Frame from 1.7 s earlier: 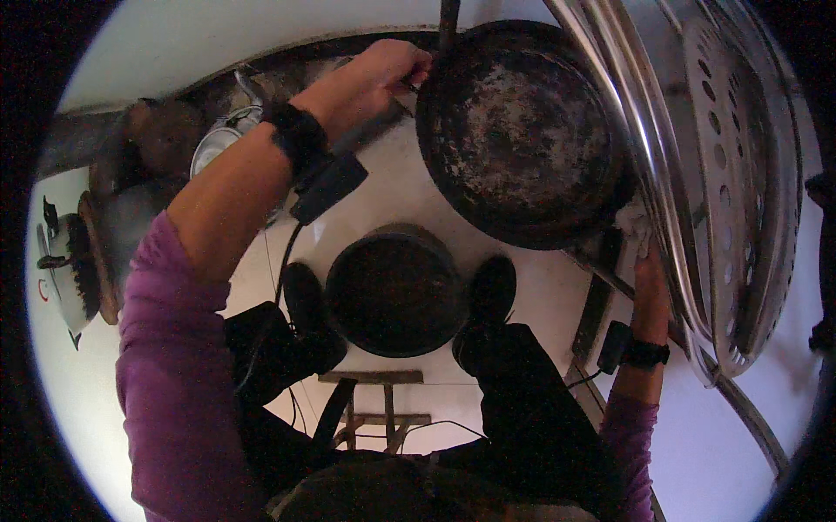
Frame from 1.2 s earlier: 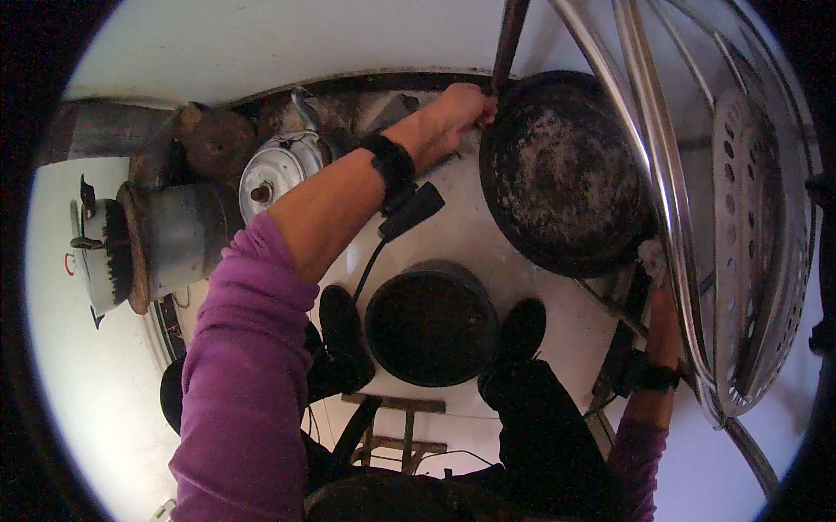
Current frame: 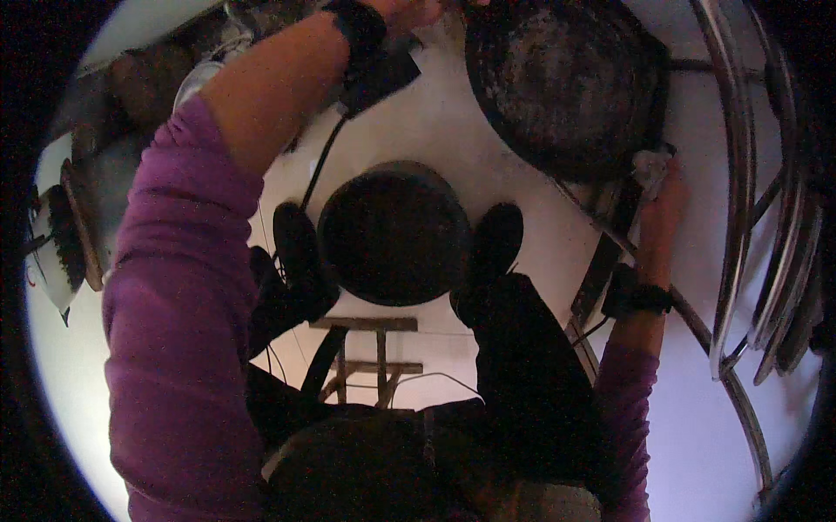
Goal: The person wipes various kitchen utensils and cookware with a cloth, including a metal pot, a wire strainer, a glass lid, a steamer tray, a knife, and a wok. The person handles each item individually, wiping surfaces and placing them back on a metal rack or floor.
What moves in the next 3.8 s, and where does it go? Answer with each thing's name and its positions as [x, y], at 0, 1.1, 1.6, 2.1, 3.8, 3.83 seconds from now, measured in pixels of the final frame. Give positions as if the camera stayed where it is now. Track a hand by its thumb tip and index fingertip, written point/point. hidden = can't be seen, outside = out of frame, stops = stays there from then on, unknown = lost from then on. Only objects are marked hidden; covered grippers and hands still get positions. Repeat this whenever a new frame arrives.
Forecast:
large blackened flat pan: [567, 81] [531, 87] stops
small round black pot: [395, 235] [395, 235] [428, 193] [427, 191] [565, 47] [564, 49]
crumpled whitish cloth: [650, 171] [478, 239] [454, 274] [447, 263] [540, 125] [536, 130]
right hand: [662, 169]/[662, 159] [456, 228]/[475, 216] [447, 240]/[464, 247] [454, 239]/[460, 245] [550, 105]/[550, 107] [557, 108]/[544, 110]

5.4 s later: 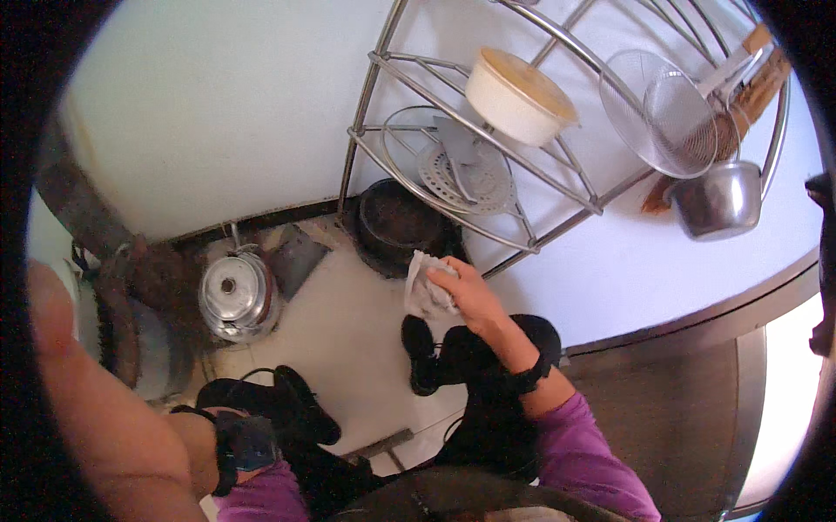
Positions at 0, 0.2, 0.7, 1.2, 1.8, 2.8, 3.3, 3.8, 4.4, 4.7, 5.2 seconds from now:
crumpled whitish cloth: [428, 286] [431, 290] [432, 288] [443, 292] [437, 290] [413, 295] [408, 300] [397, 300] [558, 256] [577, 219] [570, 222]
left hand: [156, 353]/[123, 221] [150, 385]/[102, 244] unknown
right hand: [430, 273]/[428, 273] [432, 273]/[431, 273] [433, 272]/[431, 274] [446, 279]/[447, 272] [439, 277]/[436, 275] [411, 278]/[409, 281] [405, 281]/[404, 288] [400, 280]/[398, 291] [563, 250]/[564, 252] [582, 217]/[591, 213] [566, 214]/[575, 214]

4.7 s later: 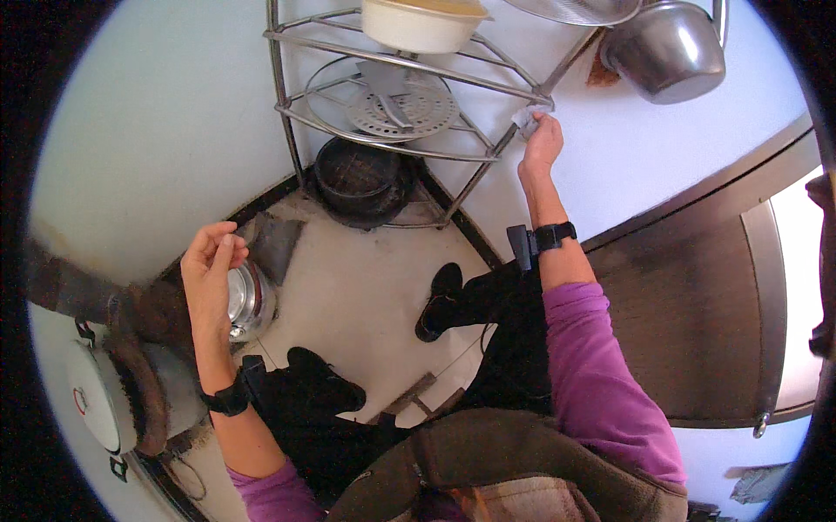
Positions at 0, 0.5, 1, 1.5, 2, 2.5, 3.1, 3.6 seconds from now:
crumpled whitish cloth: [529, 120] [524, 125] [511, 153] [482, 174] [470, 201] [454, 221] [416, 228] [386, 244]
left hand: [227, 233]/[233, 227] [244, 238]/[250, 232] [248, 241]/[253, 235] [252, 255]/[254, 247] [278, 260]/[275, 261] [298, 259]/[290, 252] [294, 259]/[290, 258] [279, 244]/[280, 240]
right hand: [534, 116]/[544, 111] [517, 118]/[528, 116] [509, 151]/[525, 152] [479, 166]/[499, 167] [465, 191]/[483, 189] [445, 217]/[464, 209] [410, 228]/[421, 222] [398, 236]/[390, 238]

